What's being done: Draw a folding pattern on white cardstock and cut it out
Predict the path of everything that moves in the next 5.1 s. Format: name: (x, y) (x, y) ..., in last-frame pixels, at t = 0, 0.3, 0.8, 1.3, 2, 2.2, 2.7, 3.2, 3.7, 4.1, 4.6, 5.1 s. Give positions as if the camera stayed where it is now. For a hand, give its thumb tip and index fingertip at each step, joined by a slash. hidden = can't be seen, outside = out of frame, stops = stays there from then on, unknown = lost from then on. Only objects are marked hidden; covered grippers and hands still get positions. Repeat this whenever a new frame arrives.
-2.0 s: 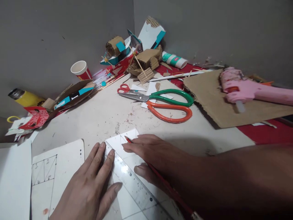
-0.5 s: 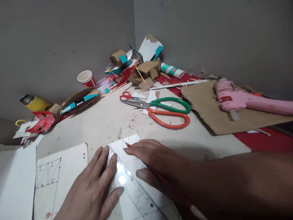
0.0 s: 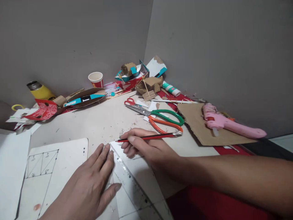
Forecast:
red and black pencil: (147, 137) (139, 136) (135, 138) (134, 138) (137, 137) (138, 138) (142, 140) (143, 140) (142, 138) (149, 128) (152, 130) (150, 135)
clear plastic ruler: (130, 183) (129, 180) (128, 179) (128, 179) (129, 179) (129, 180) (130, 182) (131, 182) (132, 182) (131, 182) (136, 191) (137, 193)
left hand: (117, 184)/(116, 154) (118, 183)/(115, 153) (118, 183)/(117, 153) (119, 184)/(117, 153) (119, 185)/(117, 153) (119, 184)/(117, 153) (119, 186)/(117, 155) (118, 184)/(117, 154) (119, 185)/(118, 154) (117, 185)/(115, 153) (109, 171)/(113, 158) (109, 170)/(114, 157)
right hand: (128, 137)/(123, 141) (120, 141)/(119, 140) (118, 142)/(116, 143) (118, 142)/(116, 144) (122, 145)/(120, 147) (122, 146)/(122, 148) (127, 149)/(126, 152) (128, 151)/(129, 155) (128, 151)/(131, 156) (129, 135)/(128, 139) (129, 122)/(122, 127) (129, 126)/(122, 126)

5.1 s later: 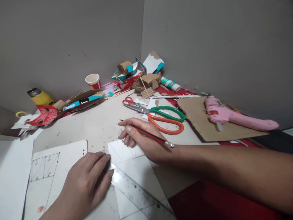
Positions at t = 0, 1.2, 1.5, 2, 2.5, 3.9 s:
red and black pencil: (147, 134) (137, 134) stops
clear plastic ruler: (136, 194) (136, 192) (131, 189) (129, 186) stops
left hand: (108, 171)/(112, 159) (130, 211)/(124, 177) (128, 210)/(119, 170) (127, 204)/(120, 167) (121, 203)/(123, 167) (109, 191)/(128, 172)
right hand: (125, 127)/(118, 126) (119, 141)/(116, 143) (120, 139)/(116, 142) (121, 139)/(117, 140) (120, 140)/(118, 142) (121, 141)/(118, 142)

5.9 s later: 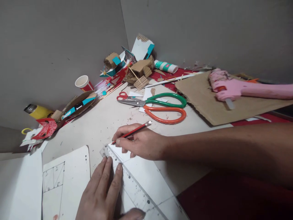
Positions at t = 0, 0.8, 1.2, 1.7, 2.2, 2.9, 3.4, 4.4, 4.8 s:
red and black pencil: (132, 132) (127, 124) (127, 134) (127, 135) (126, 135) (126, 135) (127, 136) (128, 143) (128, 143)
left hand: (132, 206)/(120, 168) (134, 205)/(120, 169) (134, 204)/(120, 169) (134, 201)/(118, 162) (134, 203)/(117, 162) (135, 204)/(119, 161) (136, 206)/(119, 163) (137, 206)/(120, 163) (138, 207)/(116, 159)
right hand: (118, 143)/(114, 146) (111, 133)/(119, 142) (116, 144)/(112, 146) (117, 142)/(112, 145) (115, 143)/(112, 148) (116, 143)/(112, 147) (118, 143)/(114, 149) (122, 153)/(129, 156) (121, 153)/(127, 155)

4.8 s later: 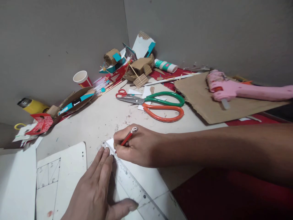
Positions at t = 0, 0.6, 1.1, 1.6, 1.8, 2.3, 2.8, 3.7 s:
red and black pencil: (127, 139) (127, 146) (127, 153) (133, 125) (134, 125) (139, 123) (135, 137) (142, 101)
clear plastic ruler: (130, 182) (130, 182) (131, 184) (130, 187) (130, 189) (130, 188) (129, 192) (111, 154)
white cardstock with fold lines: (143, 180) (143, 180) (143, 180) (143, 180) (143, 180) (132, 180) (134, 179) (99, 138)
left hand: (134, 202)/(113, 156) (133, 204)/(116, 158) (135, 205)/(117, 160) (132, 209)/(115, 163) (134, 211)/(115, 165) (136, 207)/(112, 172) (119, 181)/(113, 164) (72, 150)/(70, 168)
right hand: (119, 150)/(126, 151) (122, 156)/(133, 156) (125, 161)/(135, 161) (120, 138)/(118, 140) (119, 138)/(116, 141) (114, 125)/(109, 130) (120, 135)/(117, 136) (124, 92)/(119, 88)

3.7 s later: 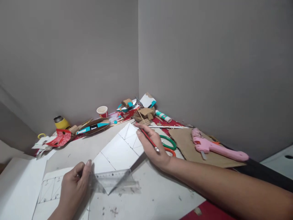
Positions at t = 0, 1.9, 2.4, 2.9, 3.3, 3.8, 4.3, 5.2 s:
red and black pencil: (148, 138) outside stops
clear plastic ruler: (114, 180) outside stops
white cardstock with fold lines: (118, 156) hidden (53, 215) outside outside outside hidden hidden
large orange and green scissors: (167, 144) (145, 151) (148, 150) outside hidden hidden hidden hidden
right hand: (138, 130)/(134, 126) (146, 155)/(146, 145) (151, 149)/(150, 142) outside/(136, 209) outside outside outside unknown

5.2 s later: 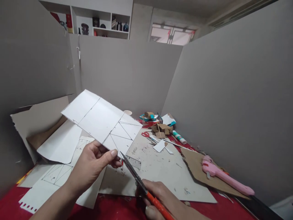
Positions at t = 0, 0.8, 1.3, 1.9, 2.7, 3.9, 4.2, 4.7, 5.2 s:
left hand: (119, 149)/(116, 152) (122, 151)/(119, 154) (121, 152)/(118, 156) (122, 152)/(120, 153) (122, 152)/(118, 155) (122, 152)/(119, 154) (123, 153)/(119, 155) (124, 154)/(119, 158) (122, 150)/(119, 158)
right hand: (144, 219)/(141, 206) (141, 215)/(135, 203) (143, 206)/(137, 203) (142, 205)/(142, 203) (142, 205)/(146, 206) (143, 207)/(146, 208) (144, 208)/(148, 210) (143, 206)/(146, 211) (143, 206)/(150, 214)

